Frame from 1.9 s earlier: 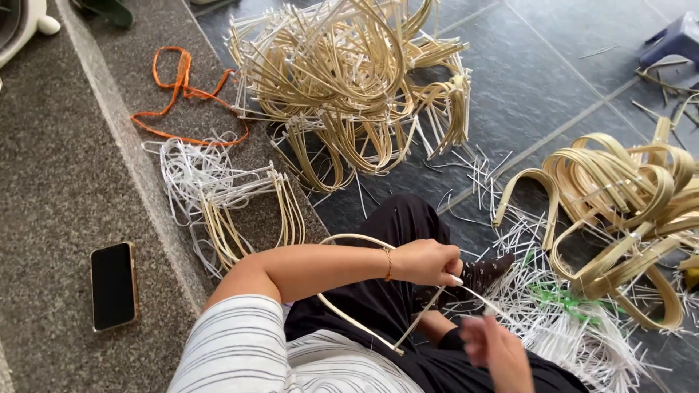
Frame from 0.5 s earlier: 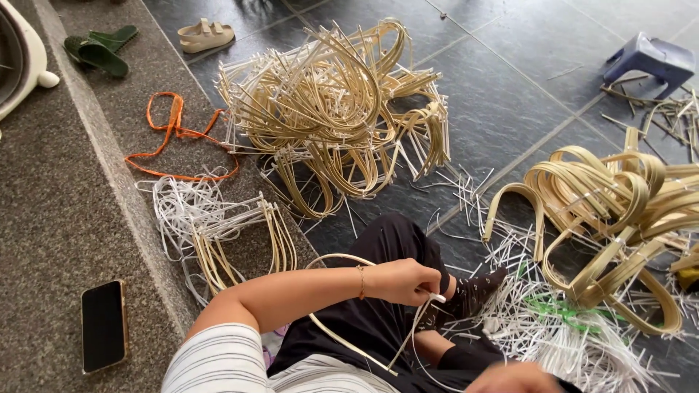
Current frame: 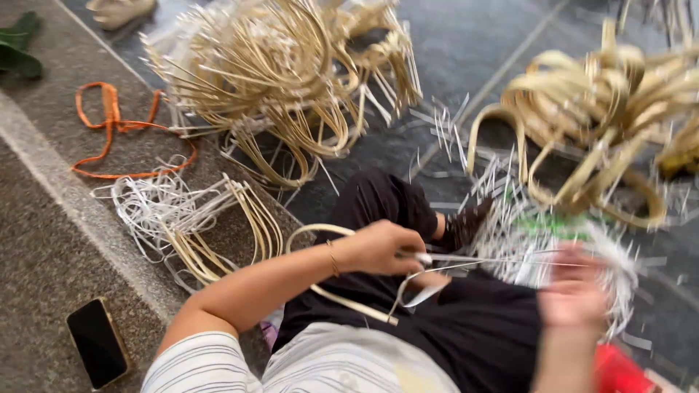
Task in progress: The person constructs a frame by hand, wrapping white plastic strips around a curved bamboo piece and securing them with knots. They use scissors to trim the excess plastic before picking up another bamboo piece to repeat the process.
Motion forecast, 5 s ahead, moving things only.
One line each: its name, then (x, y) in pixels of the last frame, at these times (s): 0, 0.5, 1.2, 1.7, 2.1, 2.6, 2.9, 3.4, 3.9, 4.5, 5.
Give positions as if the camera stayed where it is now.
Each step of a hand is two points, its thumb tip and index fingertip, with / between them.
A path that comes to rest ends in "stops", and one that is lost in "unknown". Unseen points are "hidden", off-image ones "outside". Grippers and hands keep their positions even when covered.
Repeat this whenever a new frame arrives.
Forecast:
curved bamboo frame with crossbar: (328, 295) (330, 286) (330, 285) (318, 281) (348, 288) (339, 284) (347, 283) (362, 280) (361, 280) (362, 276) (348, 277)
white plastic strip: (481, 262) (520, 287) (437, 226) (475, 287) (423, 283) (419, 266) (434, 257) (432, 255) (467, 333) (488, 301) (477, 266)
left hand: (417, 263)/(419, 253) (419, 222)/(415, 232) (409, 223)/(403, 218) (381, 188)/(369, 186) (395, 257)/(388, 246) (403, 247)/(400, 240) (408, 256)/(402, 248) (411, 269)/(410, 262) (427, 264)/(423, 256) (430, 264)/(426, 255) (420, 255)/(424, 260)
right hand: (598, 269)/(589, 268) (641, 340)/(615, 335) (400, 253)/(401, 247) unknown

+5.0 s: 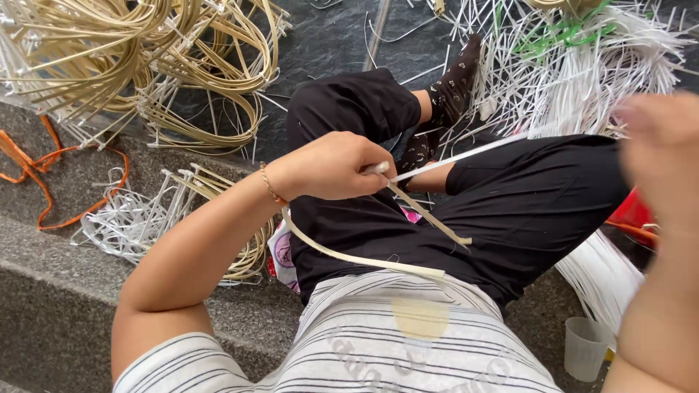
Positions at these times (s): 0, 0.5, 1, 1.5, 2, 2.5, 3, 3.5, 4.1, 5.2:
white plastic strip: (459, 158) (413, 182) (409, 199) (498, 195) (495, 217) (409, 191) (422, 173) (455, 169) (406, 225) (415, 210)
left hand: (380, 184)/(391, 184) (386, 186)/(384, 185) (384, 187)/(379, 184) (394, 182)/(374, 170) (383, 174)/(366, 168) (392, 200)/(379, 190) (402, 209)/(386, 200) (392, 208)/(380, 201) (399, 194)/(389, 192) (402, 205)/(396, 199)
right hand: (606, 143)/(606, 140) (432, 191)/(428, 196) (435, 216)/(432, 224) (429, 225)/(422, 217) (559, 199)/(556, 176) (411, 197)/(419, 194) (431, 170)/(421, 180) (526, 182)/(526, 170) (415, 258)/(411, 257) (410, 231)/(399, 234)

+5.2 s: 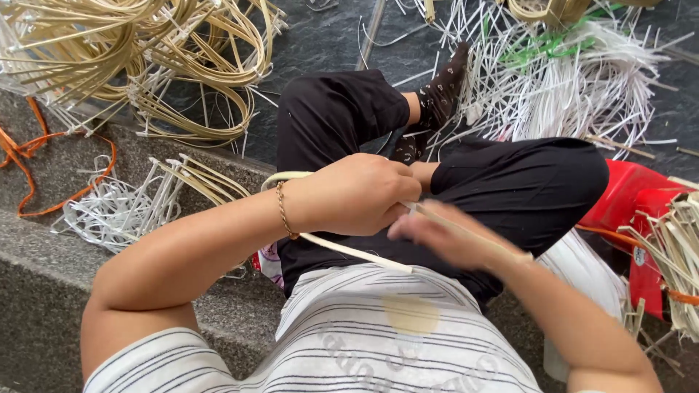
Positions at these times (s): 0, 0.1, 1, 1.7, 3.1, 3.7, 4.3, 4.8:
curved bamboo frame with crossbar: (315, 239) (317, 239) (333, 240) (320, 241) (271, 171) (272, 170) (277, 167) (269, 168)
white plastic strip: (413, 210) (417, 173) (428, 178) (412, 220) (421, 183) (417, 213) (418, 213) (423, 189)
left hand: (401, 205)/(395, 198) (400, 211)/(389, 207) (410, 218)/(396, 212) (402, 192)/(391, 194) (407, 220)/(393, 213) (402, 199)/(389, 195) (411, 208)/(399, 206) (408, 221)/(395, 214)
right hand: (408, 230)/(397, 233) (420, 183)/(412, 188) (433, 179)/(425, 190) (427, 246)/(413, 238) (427, 193)/(420, 200) (440, 227)/(432, 225) (423, 221)/(415, 229) (431, 192)/(425, 199)

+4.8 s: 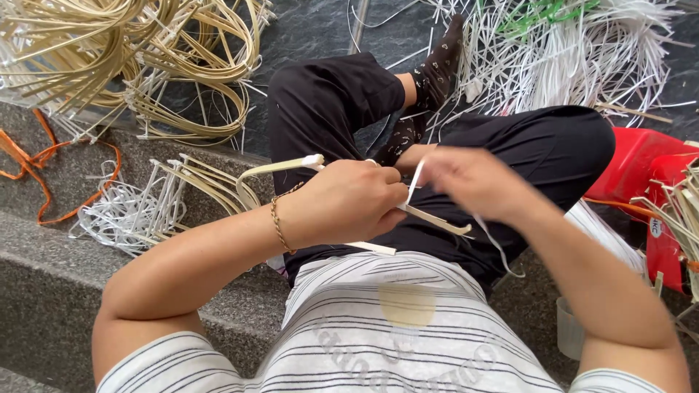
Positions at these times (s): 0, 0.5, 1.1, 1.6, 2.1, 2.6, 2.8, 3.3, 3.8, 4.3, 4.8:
curved bamboo frame with crossbar: (253, 171) (249, 171) (247, 172) (240, 171) (234, 172) (236, 174) (237, 171) (232, 175) (233, 175) (237, 177) (243, 184)
white plastic strip: (415, 180) (422, 183) (407, 209) (414, 182) (419, 186) (407, 215) (416, 184) (421, 192) (409, 216) (414, 210) (422, 176)
left hand: (399, 215)/(386, 209) (394, 202)/(379, 199) (396, 207)/(387, 204) (399, 216)/(389, 210) (399, 209)/(383, 201) (400, 198)/(384, 196) (400, 215)/(391, 208) (399, 211)/(384, 206) (399, 199)/(387, 196) (403, 210)/(394, 205) (405, 194)/(401, 187)
right hand: (424, 182)/(420, 190) (437, 184)/(432, 195) (410, 218)/(405, 228) (427, 189)/(425, 193) (435, 198)/(432, 208) (423, 251)/(410, 248) (426, 200)/(427, 203) (436, 197)/(435, 209) (429, 234)/(418, 236) (418, 227)/(409, 232) (428, 180)/(425, 175)

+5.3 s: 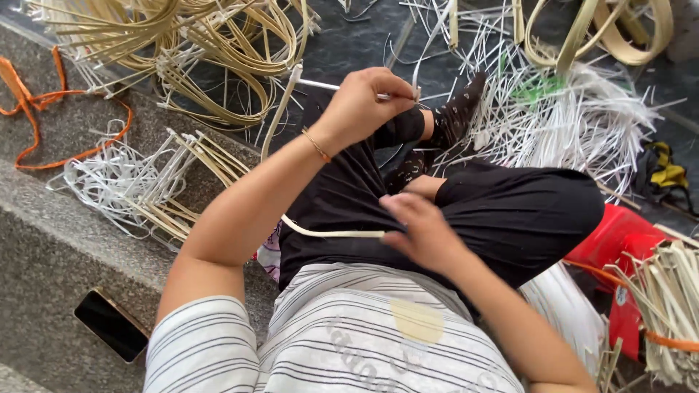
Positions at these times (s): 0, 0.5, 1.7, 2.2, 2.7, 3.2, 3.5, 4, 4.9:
curved bamboo frame with crossbar: (288, 222) (330, 243) (330, 226) (266, 179) stops
white plastic strip: (416, 74) (431, 87) (405, 123) (422, 113) (402, 168) (423, 203) (408, 161) (462, 210) (468, 219)
left hand: (410, 104)/(413, 94) (408, 161)/(416, 154) (373, 189)/(378, 186) (398, 194)/(394, 185) (390, 187)/(389, 179) (391, 186)/(395, 178) (400, 186)/(402, 180) (410, 185)/(412, 175) (407, 189)/(405, 178)
right hand: (388, 233)/(385, 198) (426, 182)/(419, 156) (398, 192)/(394, 168) (406, 170)/(403, 168) (382, 211)/(381, 202) (411, 213)/(402, 207) (416, 158)/(402, 180) (425, 227)/(424, 221) (416, 236)/(413, 227)

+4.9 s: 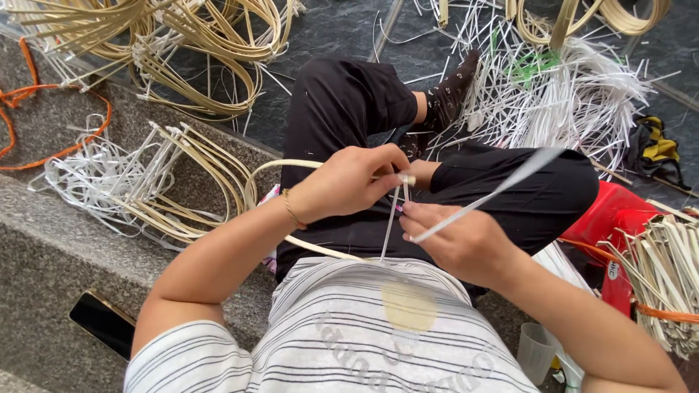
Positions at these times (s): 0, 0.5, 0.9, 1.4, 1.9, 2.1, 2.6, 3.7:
curved bamboo frame with crossbar: (257, 174) (253, 195) (249, 195) (249, 187) (253, 182) (254, 182) (252, 187) (272, 251)
white plastic strip: (464, 212) (420, 146) (416, 150) (409, 193) (412, 193) (375, 219) (421, 188) (344, 189)
left hand: (401, 183)/(398, 171) (416, 203)/(410, 190) (411, 198)/(408, 188) (403, 184)/(403, 180) (410, 187)/(409, 183) (411, 190)/(409, 184) (408, 196)/(399, 185) (374, 160)/(384, 151)
right hand: (412, 231)/(408, 222) (434, 147)/(408, 150) (435, 150)/(427, 136) (420, 182)/(425, 167) (424, 183)/(423, 163) (423, 181)/(422, 161) (413, 177)/(407, 193) (355, 195)/(353, 191)

